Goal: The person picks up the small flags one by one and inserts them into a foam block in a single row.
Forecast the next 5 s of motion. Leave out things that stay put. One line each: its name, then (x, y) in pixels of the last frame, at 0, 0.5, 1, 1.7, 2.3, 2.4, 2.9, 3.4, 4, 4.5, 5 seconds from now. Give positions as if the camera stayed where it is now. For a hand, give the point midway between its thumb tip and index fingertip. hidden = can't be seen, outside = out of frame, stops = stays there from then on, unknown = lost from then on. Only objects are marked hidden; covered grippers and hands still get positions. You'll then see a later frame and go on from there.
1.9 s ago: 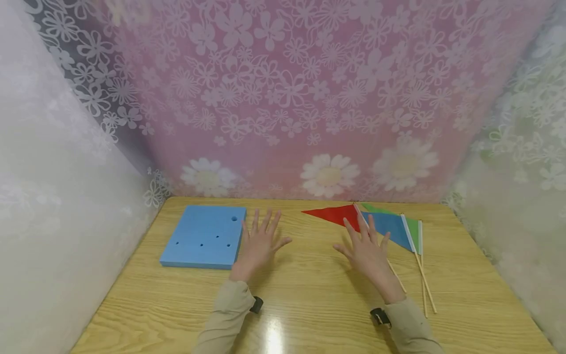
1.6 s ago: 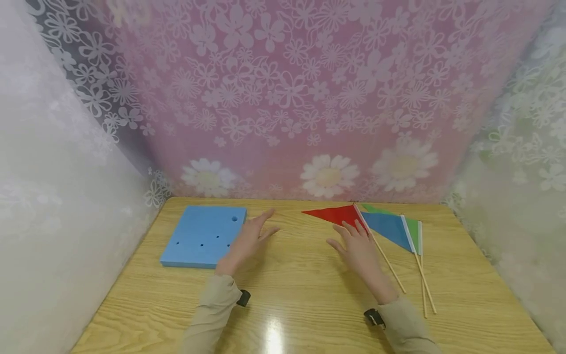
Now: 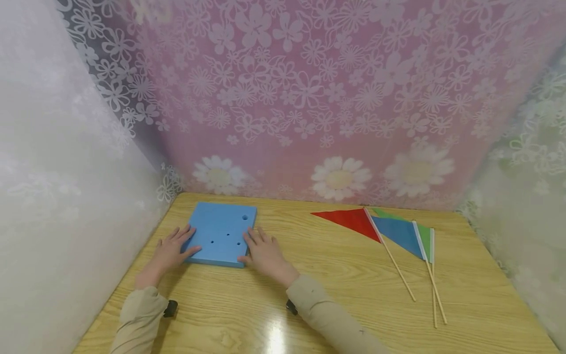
blue foam block: (218, 234) (222, 235) (233, 235) (249, 237) (261, 238) (264, 238) (276, 241) (290, 243) (300, 246) (311, 247) (320, 250)
right hand: (247, 244) (250, 245) (261, 248) (277, 250) (290, 252) unknown

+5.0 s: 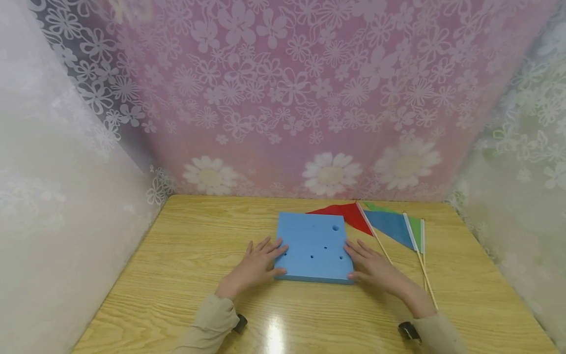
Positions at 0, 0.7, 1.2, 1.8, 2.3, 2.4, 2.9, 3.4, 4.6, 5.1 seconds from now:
red flag on stick: (354, 218) (354, 218) (354, 218) (354, 218) (355, 219) (355, 219) (356, 219) (360, 209) (339, 189) (316, 181)
right hand: (351, 260) (354, 261) (360, 248) (390, 242) (388, 250) (388, 250) (389, 250) (387, 244) (351, 220) (328, 215)

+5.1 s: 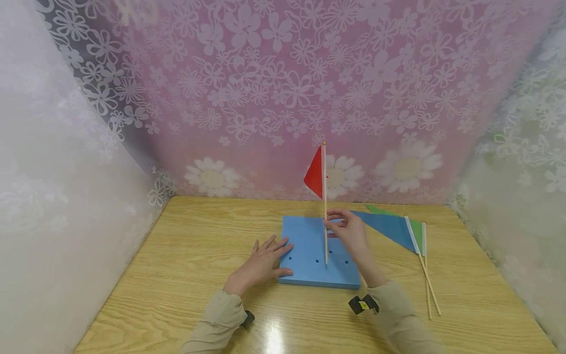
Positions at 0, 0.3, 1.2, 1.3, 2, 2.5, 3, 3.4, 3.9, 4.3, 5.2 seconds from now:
red flag on stick: (319, 183) (306, 181) (287, 190) (287, 191) (284, 198) (286, 199) stops
right hand: (330, 217) (315, 216) (296, 223) (296, 224) (294, 229) (294, 231) (294, 234) (293, 235) (294, 234) (304, 232) (393, 220)

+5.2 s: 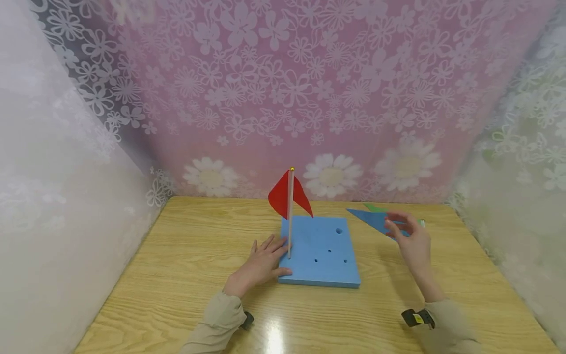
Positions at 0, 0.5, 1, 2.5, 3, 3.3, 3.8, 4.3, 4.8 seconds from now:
blue flag on stick: (389, 225) (389, 225) (400, 231) (392, 212) (387, 202) (383, 192) (362, 184) (341, 182) (322, 189)
right hand: (392, 219) (418, 230) (425, 249) (414, 241) (401, 229) (392, 222) (369, 214) (345, 213) (328, 219)

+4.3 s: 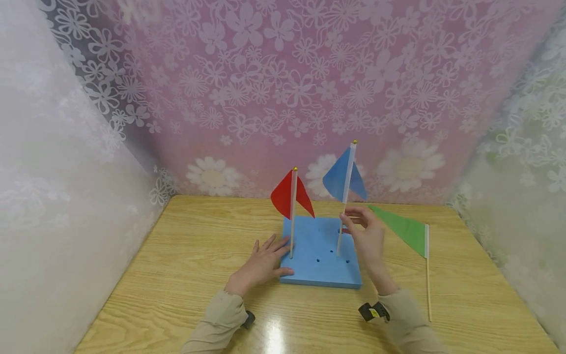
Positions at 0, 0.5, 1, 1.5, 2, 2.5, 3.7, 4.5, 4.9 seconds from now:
blue flag on stick: (344, 182) (325, 190) (322, 195) (320, 199) stops
right hand: (348, 214) (331, 219) (328, 223) (326, 227) (325, 230) (325, 231) (369, 220) (431, 240) (436, 254)

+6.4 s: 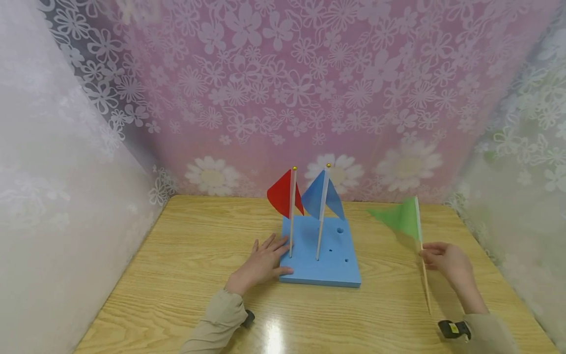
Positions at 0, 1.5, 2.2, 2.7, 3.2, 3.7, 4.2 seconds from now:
green flag on stick: (409, 222) (379, 184) (359, 189) (353, 195) stops
right hand: (427, 248) (377, 213) (361, 218) (358, 224) stops

